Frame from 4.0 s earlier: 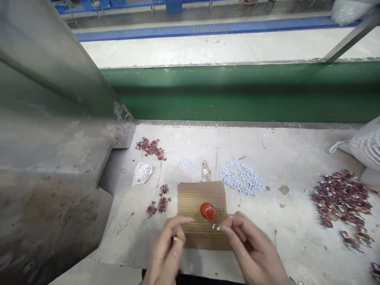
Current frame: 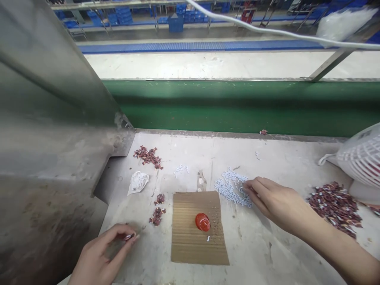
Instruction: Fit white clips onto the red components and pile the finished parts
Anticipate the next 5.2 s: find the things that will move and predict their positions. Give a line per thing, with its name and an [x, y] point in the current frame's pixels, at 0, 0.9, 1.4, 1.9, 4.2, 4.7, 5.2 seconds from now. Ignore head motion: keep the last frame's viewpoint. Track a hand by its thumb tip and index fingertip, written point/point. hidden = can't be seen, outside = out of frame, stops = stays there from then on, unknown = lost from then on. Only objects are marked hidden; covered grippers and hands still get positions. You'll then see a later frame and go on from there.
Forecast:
small red component: [129, 237] hidden hidden [163, 244] outside [183, 284] [222, 135]
left hand: [136, 238]/[135, 235] outside/[226, 267] outside/[212, 283] [172, 248]/[179, 233] outside outside [148, 226]/[149, 217]

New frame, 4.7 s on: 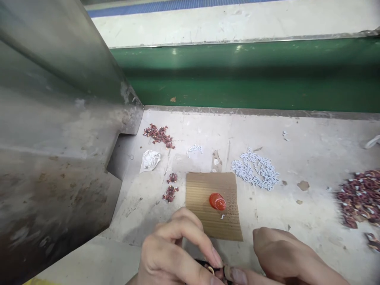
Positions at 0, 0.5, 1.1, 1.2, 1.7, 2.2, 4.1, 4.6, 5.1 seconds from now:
small red component: [216, 272] [243, 110] [267, 96] stops
small red component: hidden hidden [171, 193] [171, 192] [154, 204] [148, 203] hidden [194, 266] hidden
left hand: outside [161, 202]/[162, 194] [166, 204]/[173, 199] [164, 203]/[174, 196] [161, 200]/[164, 198] [155, 203]/[156, 199] [239, 268]/[254, 261] [233, 275]/[231, 264] unknown

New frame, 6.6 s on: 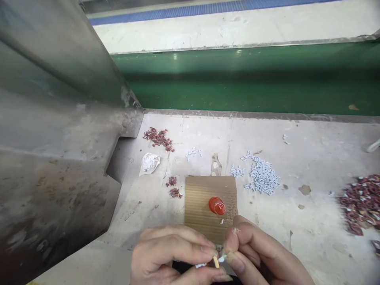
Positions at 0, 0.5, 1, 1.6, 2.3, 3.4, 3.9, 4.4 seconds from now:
small red component: [214, 261] [214, 257] [209, 244] [352, 100] stops
small red component: [172, 182] [172, 182] [172, 182] [170, 180] [159, 186] [185, 231] [173, 220] [166, 214]
small white clip: hidden hidden hidden hidden hidden [288, 232] [245, 217] [222, 209]
left hand: [223, 277]/[226, 262] [226, 278]/[223, 259] [213, 260]/[202, 234] [162, 188]/[180, 183] [163, 186]/[164, 184] [199, 220]/[207, 218] [241, 278]/[254, 266] [172, 216]/[181, 205]

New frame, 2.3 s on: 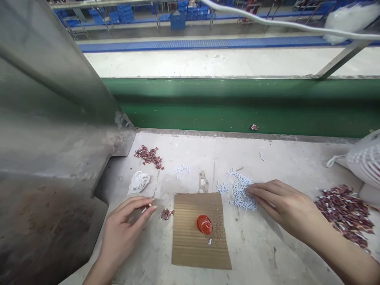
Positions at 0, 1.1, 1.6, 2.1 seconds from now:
small red component: [147, 207] [167, 254] [158, 243] [153, 237]
small white clip: hidden [260, 249] [228, 236] [209, 228]
left hand: [152, 206]/[153, 204] [181, 242]/[190, 239] outside [159, 239]/[168, 226]
right hand: [255, 196]/[249, 193] [261, 242]/[258, 254] unknown

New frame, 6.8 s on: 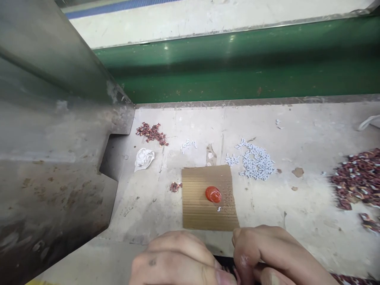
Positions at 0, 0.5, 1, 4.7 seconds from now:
small red component: hidden hidden [218, 179] [355, 71]

